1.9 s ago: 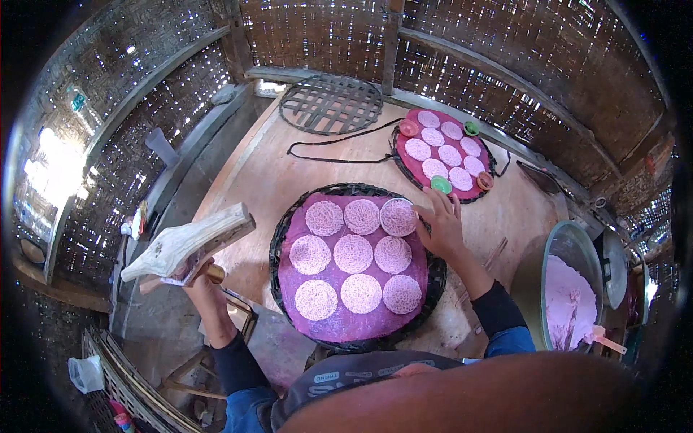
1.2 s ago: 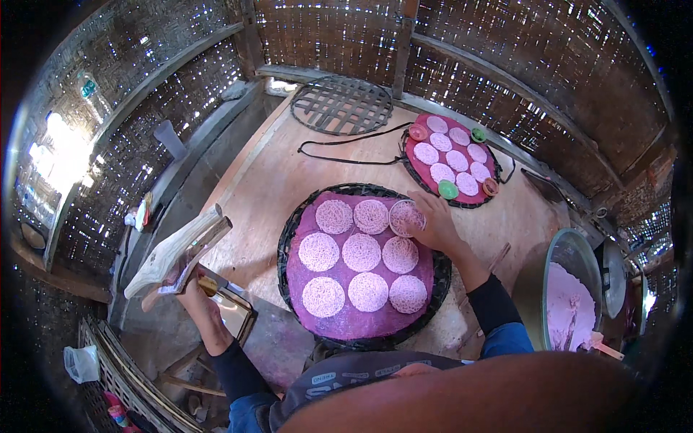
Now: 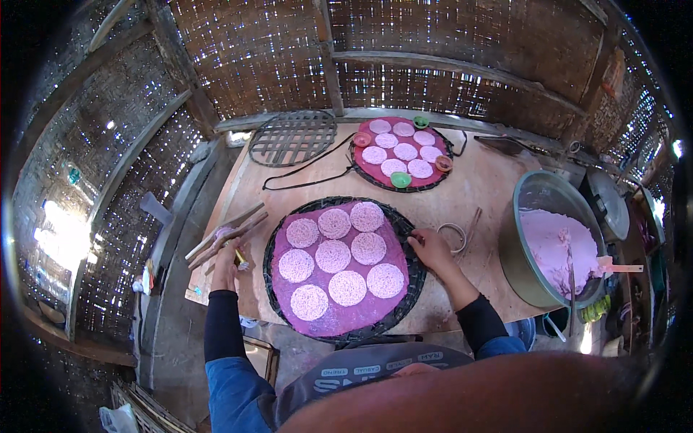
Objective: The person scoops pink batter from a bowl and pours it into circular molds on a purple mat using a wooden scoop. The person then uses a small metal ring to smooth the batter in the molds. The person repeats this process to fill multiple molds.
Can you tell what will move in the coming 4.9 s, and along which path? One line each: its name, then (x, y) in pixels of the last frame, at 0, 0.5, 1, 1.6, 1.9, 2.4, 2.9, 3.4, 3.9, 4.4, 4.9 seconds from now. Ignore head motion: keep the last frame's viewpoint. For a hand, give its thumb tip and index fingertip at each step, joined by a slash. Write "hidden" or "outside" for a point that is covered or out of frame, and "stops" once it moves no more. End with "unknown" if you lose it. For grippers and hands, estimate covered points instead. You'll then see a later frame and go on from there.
woven tray with purple mat and nine dough rounds: (340, 266) (342, 266) (340, 245) (419, 135) (410, 143) stops
small bright pink cup: hidden hidden hidden hidden hidden hidden hidden outside outside (185, 412) (328, 260)
small orange-red cup: hidden hidden hidden hidden hidden hidden hidden outside outside (169, 425) (342, 258)
small blue cup: hidden hidden hidden hidden hidden hidden hidden hidden outside outside (322, 268)
small green cup: hidden hidden hidden hidden hidden hidden hidden hidden outside outside (323, 280)
left hand: (239, 236)/(240, 237) (254, 280)/(245, 273) (249, 301)/(248, 295) (254, 296)/(253, 290) (254, 302)/(252, 297) (255, 313)/(250, 308) (250, 384)/(235, 381) outside outside (194, 421)/(195, 396) (307, 261)/(329, 247)
right hand: (414, 238)/(418, 233) (416, 228)/(419, 227) (426, 222)/(417, 221) (460, 167)/(460, 161) (447, 172)/(448, 168) (456, 172)/(455, 170) (278, 289)/(272, 286) outside outside (214, 416)/(175, 408) (333, 246)/(323, 242)

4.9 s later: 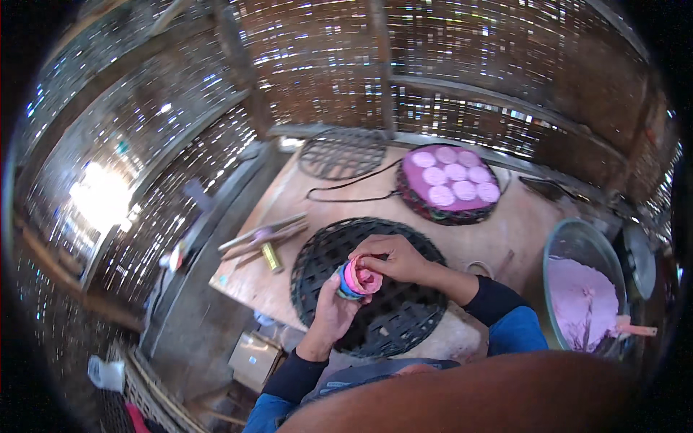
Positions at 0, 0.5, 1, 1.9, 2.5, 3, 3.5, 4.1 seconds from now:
small bright pink cup: (354, 276) (424, 162) (413, 169) stops
small orange-red cup: (367, 277) (425, 157) (436, 143) stops
small blue cup: (345, 281) (376, 217) (371, 203) (405, 198) (492, 157) (484, 167) hidden hidden
small green cup: (344, 293) (369, 234) (365, 218) (396, 217) (489, 167) stops
left hand: (334, 273)/(358, 265) (349, 228)/(376, 235) (338, 225)/(360, 227) (370, 211)/(393, 219) (314, 251)/(319, 246) (299, 252)/(302, 250) (280, 277)/(276, 271) (209, 405)/(193, 403)
right hand: (362, 265)/(353, 259) (429, 158)/(430, 156) (441, 142)/(443, 145) (386, 215)/(379, 212) (499, 161)/(499, 163) (492, 167)/(492, 167) (455, 207)/(457, 203) (306, 320)/(300, 316)

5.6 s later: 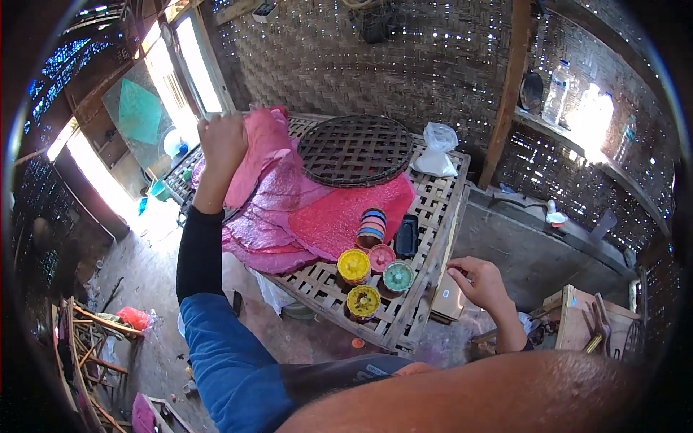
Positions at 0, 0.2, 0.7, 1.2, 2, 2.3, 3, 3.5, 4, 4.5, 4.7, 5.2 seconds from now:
wooden press handle with brass cylinder: (594, 332) (594, 332) (594, 332) (594, 332) (594, 332) (594, 332) (586, 326) (591, 324) (588, 390) (591, 412) (582, 412) (576, 410)
pale wooden plunger with white piston: (604, 322) (604, 322) (604, 322) (604, 322) (604, 322) (604, 322) (597, 321) (602, 323) (606, 398) (602, 417) (594, 415) (589, 414)
round pink-purple mesh mat: (258, 149) (331, 141) (623, 292) hidden outside (570, 430) stops
left hand: (242, 125)/(240, 124) (309, 97)/(304, 91) (626, 194)/(625, 178) (616, 365)/(621, 365) (574, 388)/(578, 394) (576, 380)/(579, 385) (580, 337)/(575, 325) (587, 333)/(585, 327) (580, 405)/(592, 395) (634, 356)/(629, 369) (622, 360)/(614, 368) (613, 357)/(606, 365)
right hand: (452, 273)/(452, 266) (446, 265)/(452, 239) (599, 302)/(573, 280) unknown

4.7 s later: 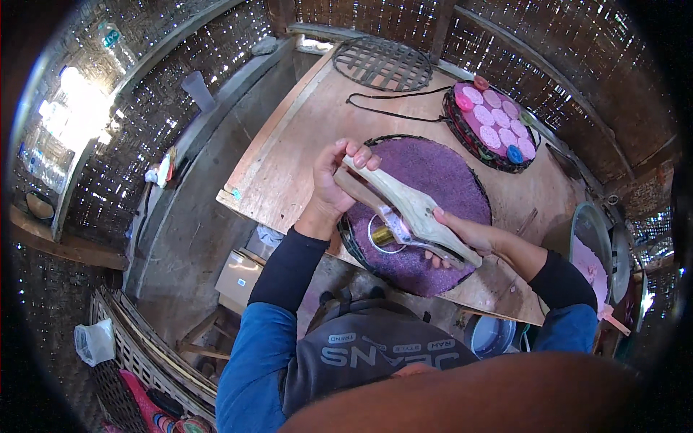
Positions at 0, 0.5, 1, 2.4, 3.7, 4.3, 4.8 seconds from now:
wooden press handle with brass cylinder: (394, 225) (387, 229) (405, 224) (418, 228) (597, 269) (548, 222) (557, 233)
pale wooden plunger with white piston: (414, 210) (406, 214) (418, 208) (463, 256) (642, 260) (593, 203) (599, 220)
left hand: (340, 138)/(346, 157) (326, 152)/(333, 169) (341, 152)/(346, 172) (444, 245)/(456, 226) (626, 264)/(629, 242) (574, 206)/(571, 193) (578, 222)/(575, 206)
right hand: (437, 207)/(427, 250) (428, 214)/(432, 253) (440, 211)/(458, 246) (518, 188)/(521, 168) (577, 306)/(583, 307) (601, 322)/(602, 316) (584, 317)/(585, 310)

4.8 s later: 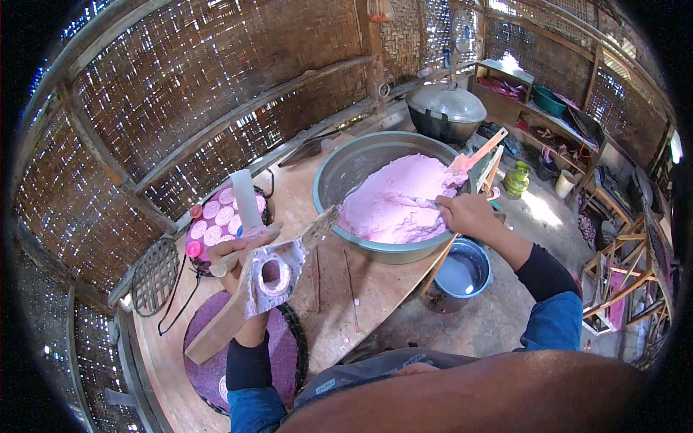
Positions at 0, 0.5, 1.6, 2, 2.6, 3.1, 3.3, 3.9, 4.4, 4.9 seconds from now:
wooden press handle with brass cylinder: (273, 274) (263, 282) (269, 246) (263, 236) (178, 322) (217, 363) (221, 380) (220, 377) (202, 387) (213, 387)
pale wooden plunger with white piston: (254, 234) (240, 251) (241, 228) (234, 223) (266, 321) (253, 315) (232, 347) (211, 357) (192, 364) (207, 368)
long dough-covered knife: (427, 204) (409, 228) (323, 263) (313, 253) (413, 206) stops
left hand: (266, 249)/(253, 243) (252, 256)/(237, 255) (271, 246)/(261, 232) (264, 239)/(258, 218) (204, 335)/(195, 311) (231, 358)/(214, 349) (234, 381)/(215, 371) (234, 379)/(214, 365) (138, 378)/(136, 358) (160, 382)/(163, 380)
right hand: (446, 210)/(440, 203) (416, 233)/(414, 232) (385, 287)/(366, 267) (350, 285)/(342, 267) (291, 286)/(253, 307) (243, 319)/(241, 304) (238, 373)/(205, 312) (231, 384)/(236, 362) (211, 344)/(242, 369) (223, 356)/(256, 367)

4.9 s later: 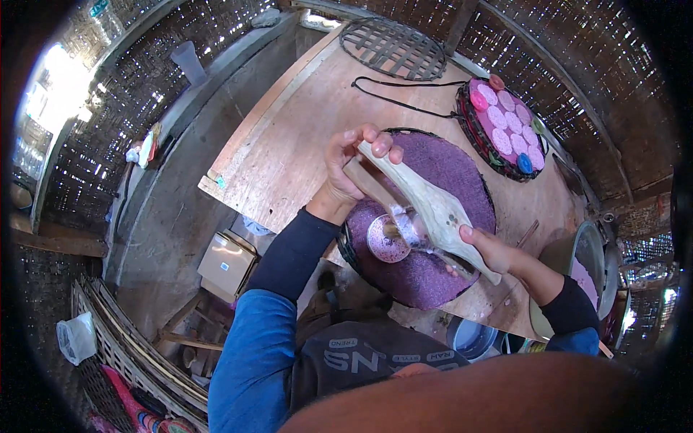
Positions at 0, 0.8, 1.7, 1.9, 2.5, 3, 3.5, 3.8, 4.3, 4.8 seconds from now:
wooden press handle with brass cylinder: (407, 226) (405, 221) (281, 202) (274, 203) (288, 204) (439, 230) (449, 259) (435, 260) (443, 268) (435, 253)
pale wooden plunger with white piston: (439, 212) (443, 212) (295, 154) (286, 155) (300, 158) (487, 231) (480, 250) (462, 251) (471, 258) (460, 244)
small ring mold: (389, 238) (389, 238) (389, 237) (389, 237) (429, 251) (423, 266) stops
left hand: (345, 132)/(364, 141) (282, 104)/(398, 84) (330, 192)/(313, 165) (322, 190)/(303, 165) (333, 196)/(320, 169) (449, 254)/(453, 219) (420, 151)/(449, 159) (397, 158)/(410, 179) (405, 171)/(417, 190) (397, 152)/(403, 175)
right hand: (461, 225)/(442, 255) (485, 227)/(460, 244) (382, 263)/(407, 205) (384, 263)/(405, 208) (420, 272)/(447, 222) (500, 288)/(461, 267) (494, 253)/(459, 281) (478, 256)/(452, 278) (489, 259)/(467, 290) (475, 253)/(473, 289)

